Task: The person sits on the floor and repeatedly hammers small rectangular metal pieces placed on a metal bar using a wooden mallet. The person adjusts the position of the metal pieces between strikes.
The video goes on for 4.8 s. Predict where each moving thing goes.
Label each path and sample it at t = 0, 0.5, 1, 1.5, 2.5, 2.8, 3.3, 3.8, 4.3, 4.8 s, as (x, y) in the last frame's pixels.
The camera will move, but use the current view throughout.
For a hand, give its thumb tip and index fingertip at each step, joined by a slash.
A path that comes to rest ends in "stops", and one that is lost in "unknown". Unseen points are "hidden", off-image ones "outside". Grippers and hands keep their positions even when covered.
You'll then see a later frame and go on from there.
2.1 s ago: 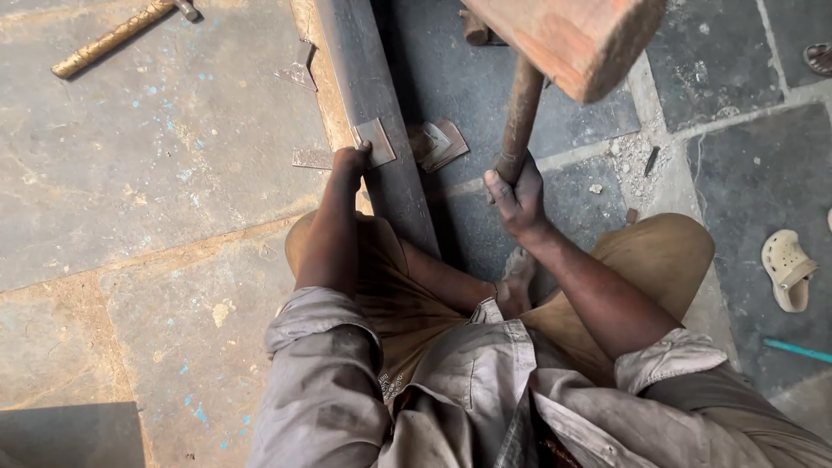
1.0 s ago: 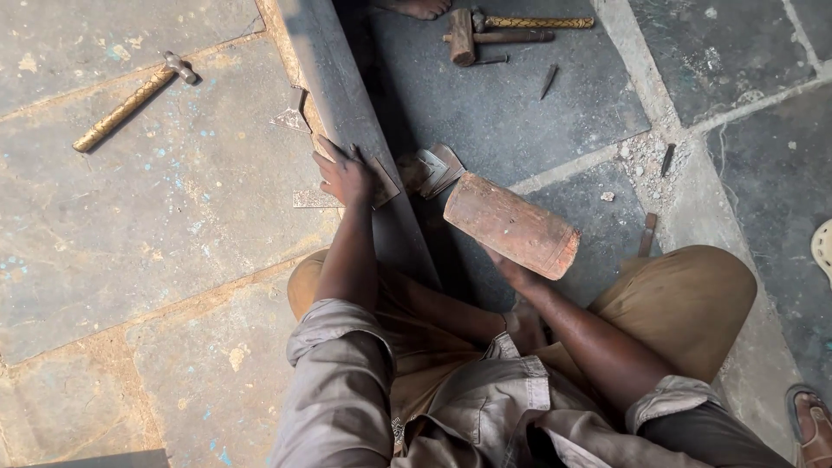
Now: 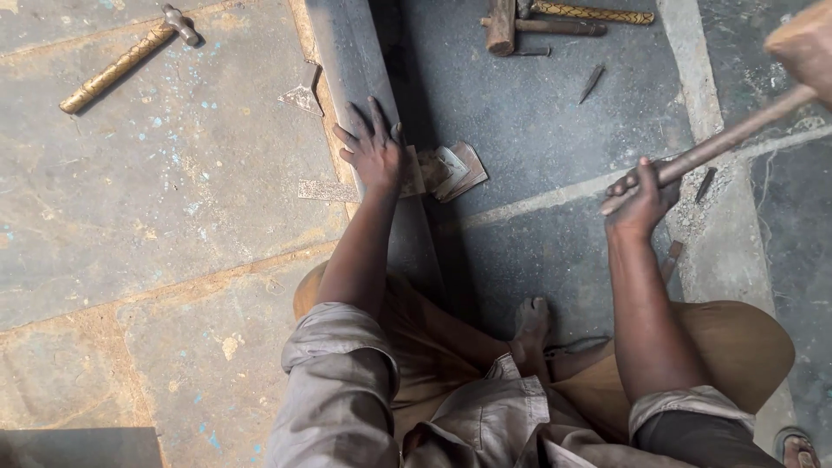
wooden mallet: (774, 110) (539, 141) (451, 183) (702, 130) (620, 248) (586, 250) outside (651, 266) outside (760, 233)
small rusty folded metal piece: (411, 172) (406, 172) (404, 171) (403, 165) hidden hidden (395, 234) (394, 220) (394, 222) (388, 219)
left hand: (401, 125)/(372, 98) (398, 127)/(371, 95) (402, 115)/(377, 78) (407, 109)/(390, 71) (465, 219)/(453, 199) (411, 232)/(400, 214) (386, 227)/(352, 228) (392, 221)/(378, 224) (395, 222)/(383, 224) (391, 218)/(380, 232)
right hand: (641, 166)/(651, 173) (511, 226)/(515, 225) (454, 260)/(457, 264) (622, 146)/(619, 159) (579, 307)/(581, 310) (552, 329)/(556, 337) (615, 349)/(622, 352) (511, 311)/(506, 316) (621, 350)/(610, 314) (555, 326)/(548, 305)

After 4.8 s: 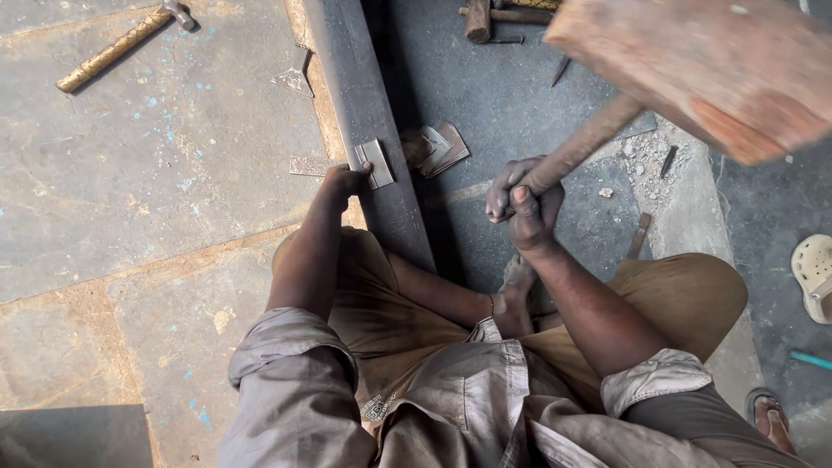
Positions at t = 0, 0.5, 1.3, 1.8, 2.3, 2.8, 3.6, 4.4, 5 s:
wooden mallet: (670, 78) (411, 73) (445, 148) (524, 149) (450, 182) (383, 148) (450, 32) (402, 117) (470, 49)
left hand: (377, 161)/(367, 178) (378, 159)/(366, 169) (373, 155)/(368, 163) (370, 155)/(362, 167) (367, 154)/(358, 171) (368, 154)/(365, 167) (370, 151)/(367, 163) stops
right hand: (519, 190)/(514, 184) (452, 185)/(466, 181) (437, 221)/(445, 217) (455, 227)/(463, 225) (452, 227)/(462, 217) (430, 202)/(445, 169) (449, 182)/(457, 175) (432, 219)/(444, 222) (473, 203)/(478, 201)

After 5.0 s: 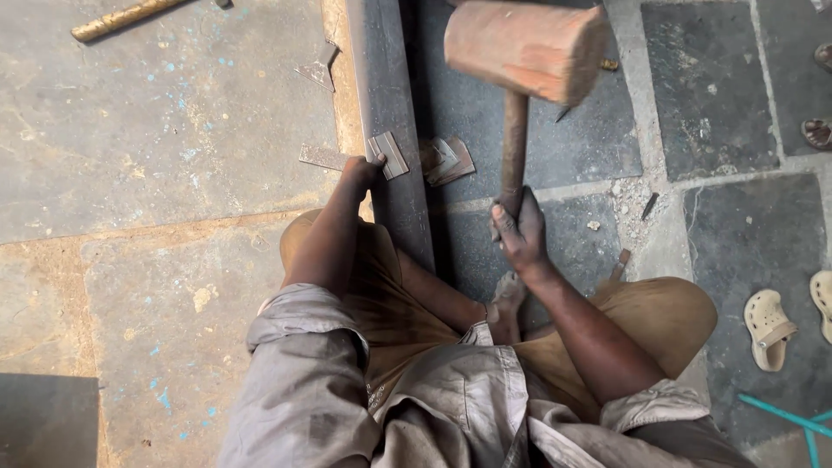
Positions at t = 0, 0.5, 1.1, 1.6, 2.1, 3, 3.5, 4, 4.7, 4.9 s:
wooden mallet: (521, 72) (537, 48) (529, 83) (543, 94) (615, 331) (774, 287) (805, 327) (796, 291) (828, 364) outside
small rusty folded metal piece: (387, 155) (388, 156) (389, 156) (376, 152) (373, 140) (572, 141) stops
rust-stained flat metal sheet: hidden hidden hidden hidden hidden hidden hidden (458, 179) (487, 201) (489, 195)
left hand: (395, 146)/(382, 165) (402, 155)/(380, 168) (395, 150)/(386, 167) (384, 145)/(375, 159) (384, 137)/(384, 146) (458, 134)/(452, 120) (457, 152)/(443, 141) (475, 154)/(469, 147) (510, 171)/(504, 170) (509, 159)/(506, 162)
right hand: (500, 213)/(502, 212) (496, 184)/(504, 183) (483, 191)/(490, 185) (480, 212)/(481, 209) (541, 232)/(546, 228) (710, 209)/(682, 192) (712, 211)/(688, 197) (726, 213)/(695, 201) (743, 237)/(714, 216) (742, 235)/(712, 215)

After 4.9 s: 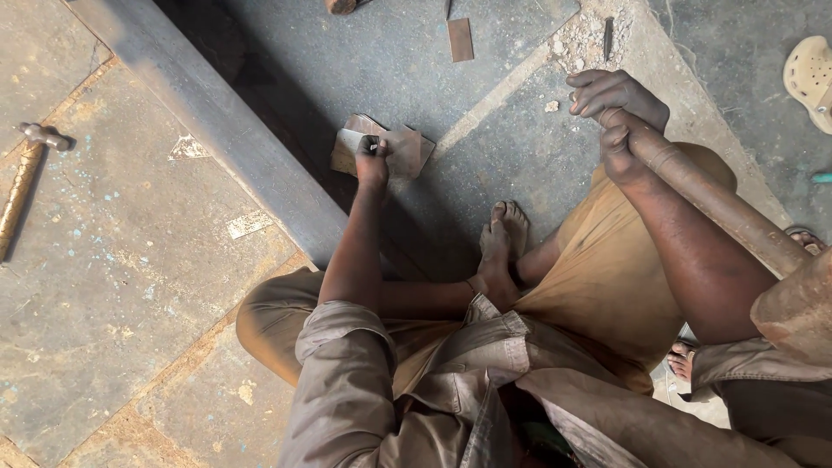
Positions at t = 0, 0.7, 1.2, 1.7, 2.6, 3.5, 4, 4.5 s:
wooden mallet: (780, 260) (694, 269) (535, 143) (531, 68) (445, 4) (407, 90) (413, 129) (405, 128)
grey rectangular metal piece: (351, 149) (288, 206) (305, 193) (299, 172) (294, 173) (289, 178) (321, 211) (296, 207)
left hand: (387, 127)/(388, 130) (320, 219)/(308, 189) (269, 169)/(240, 151) (266, 154)/(233, 140) (263, 149)/(230, 130) (259, 153)/(225, 133) (310, 168)/(283, 150) (310, 214)/(312, 202)
right hand: (614, 143)/(586, 113) (508, 236)/(490, 196) (487, 227)/(500, 222) (424, 177)/(435, 180) (423, 127)/(431, 126) (413, 186)/(419, 182) (439, 234)/(447, 231) (427, 258)/(437, 256)

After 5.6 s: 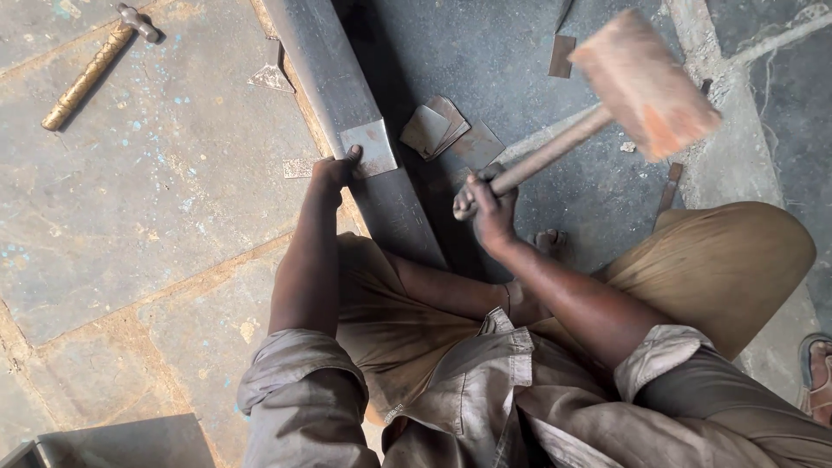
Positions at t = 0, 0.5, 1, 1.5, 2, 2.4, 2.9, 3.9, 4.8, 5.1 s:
wooden mallet: (627, 101) (660, 140) (605, 151) (574, 135) (479, 140) (509, 201) (407, 153) (767, 166) (430, 110) (593, 82)
grey rectangular metal piece: (369, 149) (370, 150) (368, 149) (367, 150) (364, 157) (358, 165) stops
left hand: (362, 145)/(358, 164) (364, 145)/(355, 161) (361, 140)/(357, 154) (360, 138)/(358, 155) (352, 144)/(356, 159) (342, 150)/(329, 162) (352, 160)/(345, 176) (343, 151)/(343, 156) (341, 152)/(331, 160) (337, 152)/(336, 162)
right hand: (474, 175)/(482, 179) (484, 192)/(492, 200) (481, 202)/(489, 211) (461, 208)/(468, 217) (424, 244)/(431, 245) (446, 241)/(453, 237) (450, 258)/(460, 240) (547, 234)/(545, 200) (428, 216)/(443, 202) (513, 204)/(511, 169)

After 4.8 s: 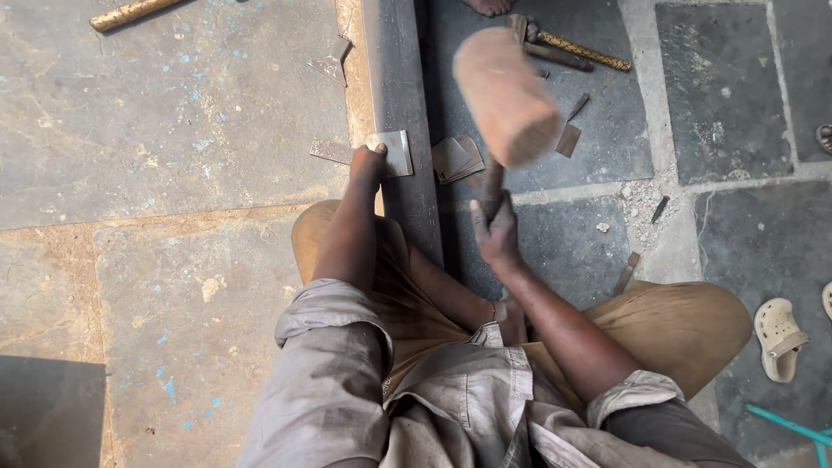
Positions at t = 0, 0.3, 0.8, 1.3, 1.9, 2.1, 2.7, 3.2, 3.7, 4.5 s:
wooden mallet: (504, 110) (663, 99) (502, 51) (444, 144) (446, 91) (590, 111) (677, 208) (491, 154) (700, 168) (488, 173)
grey rectangular metal piece: (391, 153) (393, 154) (391, 153) (392, 153) (392, 155) (393, 150) (425, 170) (431, 153) stops
left hand: (388, 138)/(373, 145) (387, 136)/(377, 147) (386, 132)/(376, 139) (386, 135)/(374, 146) (390, 135)/(377, 148) (391, 141)/(377, 151) (417, 136)/(388, 113) (423, 119)/(403, 92) stops
right hand: (472, 196)/(483, 192) (575, 179)/(572, 160) (500, 206)/(504, 204) (460, 246)/(472, 238) (465, 215)/(475, 217) (511, 212)/(513, 219) (566, 221)/(566, 234) (482, 220)/(490, 221) (594, 163)/(593, 174) (471, 248)/(474, 251)

